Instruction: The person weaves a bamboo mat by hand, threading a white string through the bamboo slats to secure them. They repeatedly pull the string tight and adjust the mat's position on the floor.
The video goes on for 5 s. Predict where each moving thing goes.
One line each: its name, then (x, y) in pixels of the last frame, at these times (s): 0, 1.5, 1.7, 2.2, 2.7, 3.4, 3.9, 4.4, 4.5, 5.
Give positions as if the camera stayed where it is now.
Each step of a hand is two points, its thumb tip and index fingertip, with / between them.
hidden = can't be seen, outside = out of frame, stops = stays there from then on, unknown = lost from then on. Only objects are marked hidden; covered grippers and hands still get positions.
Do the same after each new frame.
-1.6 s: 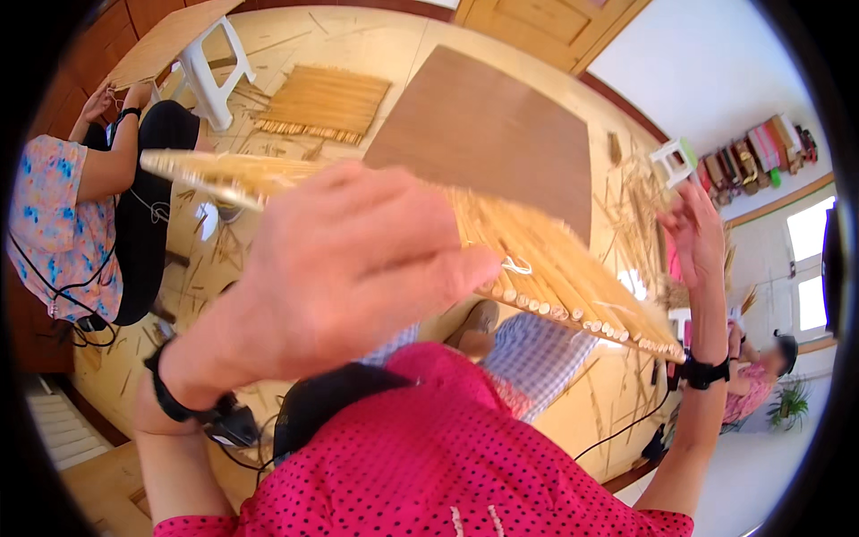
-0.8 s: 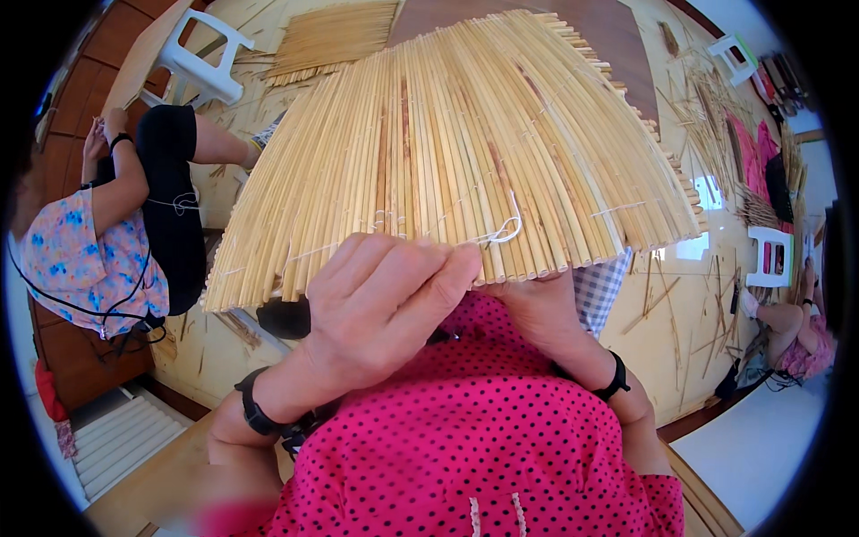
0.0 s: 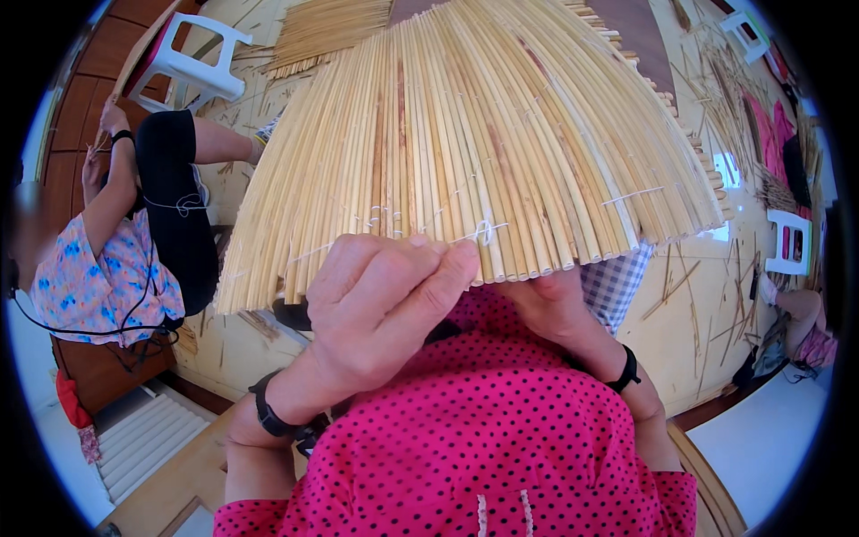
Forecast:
bamboo slat mat: (456, 145) (420, 64) (429, 26) outside outside outside outside outside outside outside
white string: (486, 231) (454, 162) (470, 140) (402, 13) outside outside outside outside outside outside
left hand: (438, 286)/(461, 253) (410, 175)/(426, 138) (390, 122)/(401, 78) (346, 8)/outside outside outside outside outside outside outside
right hand: (498, 267)/(486, 245) (522, 151)/(509, 152) (524, 105)/(512, 113) (489, 20)/(486, 17) outside outside outside outside stops

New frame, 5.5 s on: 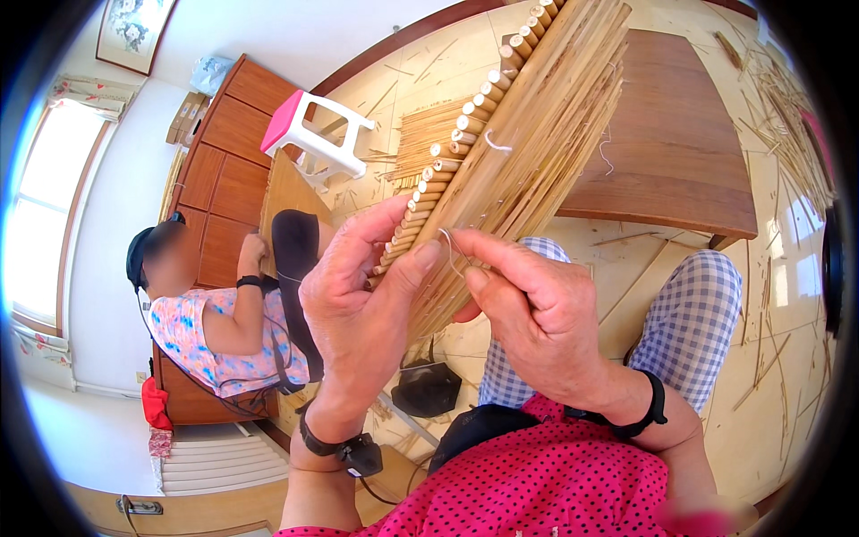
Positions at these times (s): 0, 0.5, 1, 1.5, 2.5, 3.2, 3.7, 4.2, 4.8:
bamboo slat mat: (517, 164) (521, 180) (552, 282) (538, 283) (540, 286) (518, 304) (502, 290) (507, 284) (514, 278)
white string: (451, 250) (474, 275) (581, 405) (586, 410) (570, 355) (579, 370) hidden hidden hidden
metal needle: hidden hidden (567, 345) hidden hidden (596, 368) hidden hidden hidden
left hand: (429, 249)/(408, 198) (453, 287)/(425, 243) (537, 394)/(552, 364) (536, 401)/(550, 374) (545, 408)/(561, 386) (533, 439)/(552, 425) (509, 407)/(521, 396) (526, 385)/(534, 369) (546, 371)/(550, 373)
right hand: (474, 283)/(460, 242) (493, 302)/(479, 271) (588, 368)/(575, 366) (583, 373)/(575, 370) (590, 365)/(585, 354) (633, 354)/(597, 342) (581, 372)/(552, 368) (571, 372)/(550, 350) (582, 365)/(556, 368)

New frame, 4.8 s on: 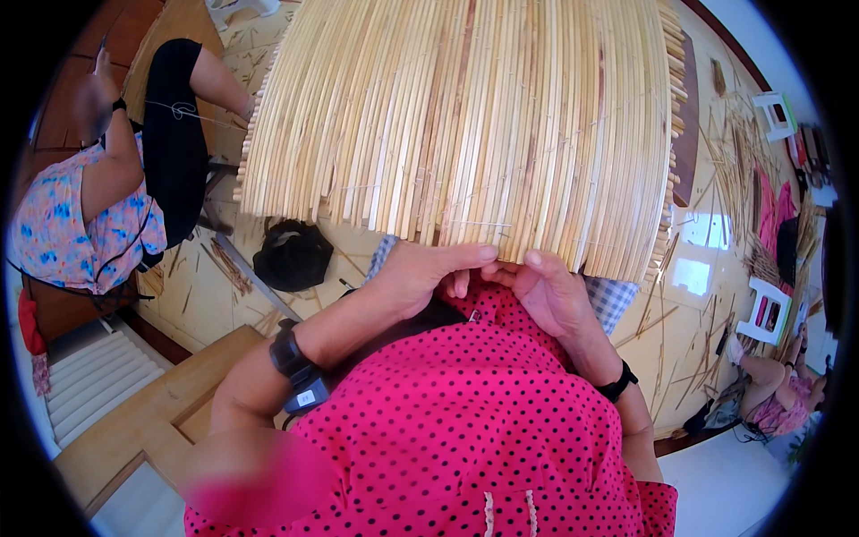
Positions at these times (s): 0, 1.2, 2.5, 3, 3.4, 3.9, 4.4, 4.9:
bamboo slat mat: (467, 124) (467, 68) (489, 93) (490, 98) (489, 99) (487, 106) stops
metal needle: hidden hidden (536, 197) (530, 202) (525, 206) (519, 211) (516, 210) hidden
left hand: (484, 249)/(485, 252) (490, 218)/(489, 232) (490, 233)/(486, 216) (488, 230)/(485, 212) (490, 225)/(483, 222) (492, 227)/(487, 225) stops
right hand: (534, 250)/(496, 247) (564, 329)/(556, 305) (540, 198)/(542, 197) (553, 167)/(550, 179) (528, 205)/(537, 201) (538, 216)/(540, 210) (543, 210)/(540, 209) (544, 211)/(536, 209)

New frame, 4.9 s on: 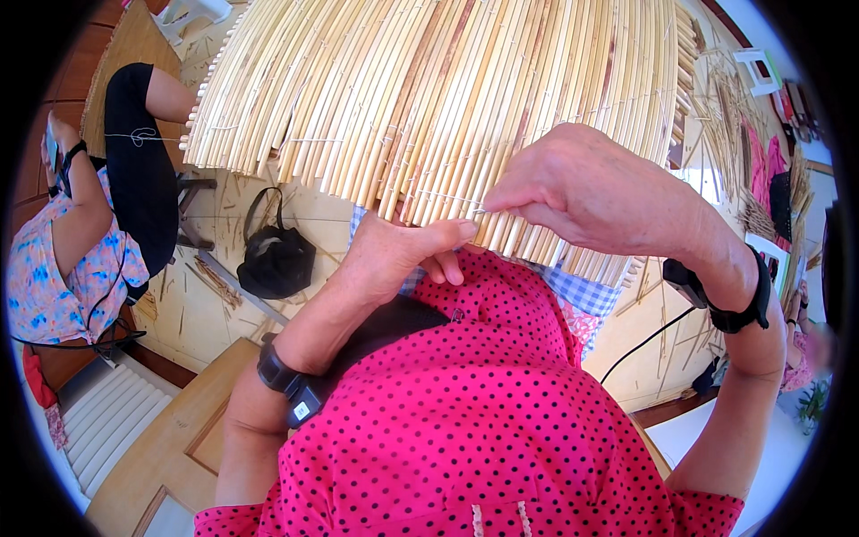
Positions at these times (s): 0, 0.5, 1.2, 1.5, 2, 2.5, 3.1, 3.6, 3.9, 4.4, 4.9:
bamboo slat mat: (450, 94) (449, 93) (445, 91) (443, 91) (442, 90) (441, 85) (446, 41) hidden (778, 204) (746, 258) (742, 259)
white string: (476, 209) (476, 210) hidden hidden hidden hidden (449, 178) hidden hidden hidden hidden
left hand: (468, 227)/(462, 229) (469, 227)/(462, 229) (468, 226)/(463, 226) (466, 228)/(461, 226) (467, 227)/(461, 231) (463, 226)/(463, 232) (528, 210)/(511, 206) (489, 168)/(471, 109) (574, 340)/(616, 264) (604, 351)/(649, 302) (617, 361)/(647, 301)
right hand: (523, 206)/(514, 203) (522, 202)/(509, 205) (509, 204)/(521, 202) (522, 206)/(520, 197) (521, 202)/(520, 195) (497, 241)/(498, 234) (463, 158)/(465, 158) (600, 97)/(533, 87) (663, 327)/(653, 330) (648, 360)/(673, 317) (652, 367)/(678, 332)

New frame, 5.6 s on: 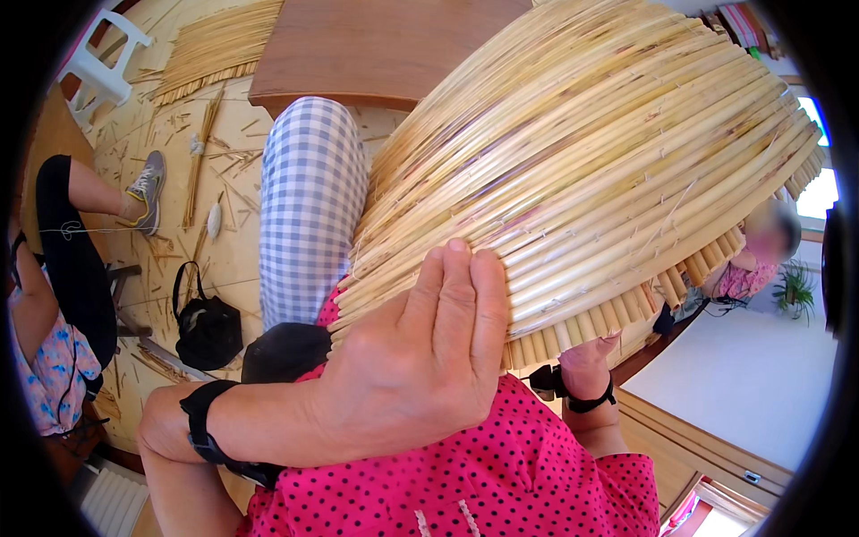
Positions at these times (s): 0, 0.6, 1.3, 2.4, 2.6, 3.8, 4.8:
bamboo slat mat: (574, 168) (569, 186) (561, 184) (581, 162) (595, 156) (599, 95) (536, 192)
metal needle: hidden hidden hidden hidden (540, 281) (529, 163) hidden
left hand: (480, 325)/(477, 249) (481, 312)/(494, 257) (475, 301)/(492, 249) (473, 311)/(482, 236) (473, 314)/(488, 234) (484, 303)/(494, 235) (445, 314)/(487, 259)
right hand: (546, 315)/(564, 256) (513, 351)/(537, 285) (534, 364)/(557, 271) (593, 380)/(581, 246) (619, 376)/(586, 262) (539, 195)/(566, 224) (591, 230)/(577, 249)

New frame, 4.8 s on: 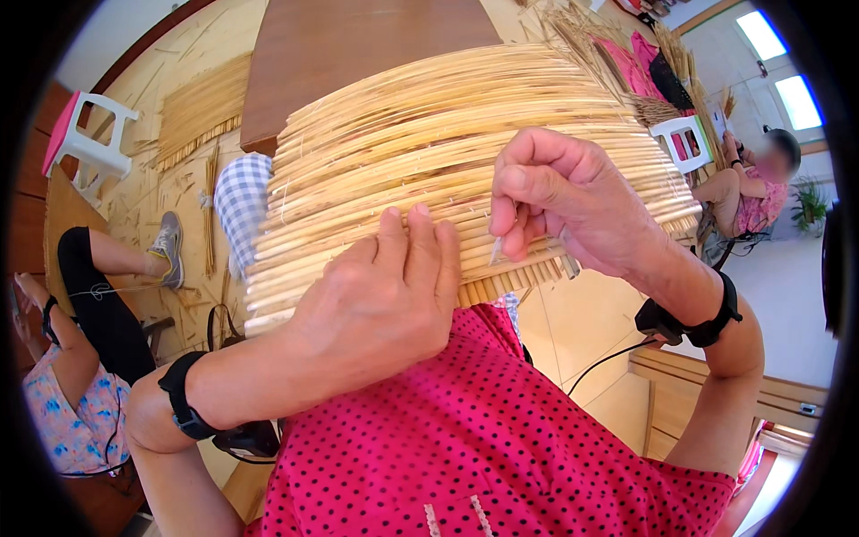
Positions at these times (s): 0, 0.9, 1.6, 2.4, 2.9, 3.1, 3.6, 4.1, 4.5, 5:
bamboo slat mat: (463, 154) (420, 176) (402, 179) (328, 150) outside outside (308, 63) (354, 154) (348, 169) (340, 175)
white string: (495, 250) (447, 276) (432, 274) (392, 182) outside hidden hidden hidden hidden hidden
left hand: (412, 282)/(434, 224) (364, 280)/(387, 238) (358, 281)/(378, 240) (284, 238)/(293, 180) (152, 64)/(151, 65) (122, 39)/(144, 49) (216, 170)/(250, 151) (314, 273)/(327, 287) (299, 297)/(305, 305) (340, 280)/(346, 291)
right hand: (509, 167)/(508, 190) (490, 278)/(472, 268) (487, 278)/(470, 265) (428, 174)/(393, 141) (544, 245)/(503, 105) (351, 242)/(343, 225) (436, 171)/(412, 157) (489, 201)/(470, 192) (507, 199)/(487, 191) (508, 199)/(493, 185)

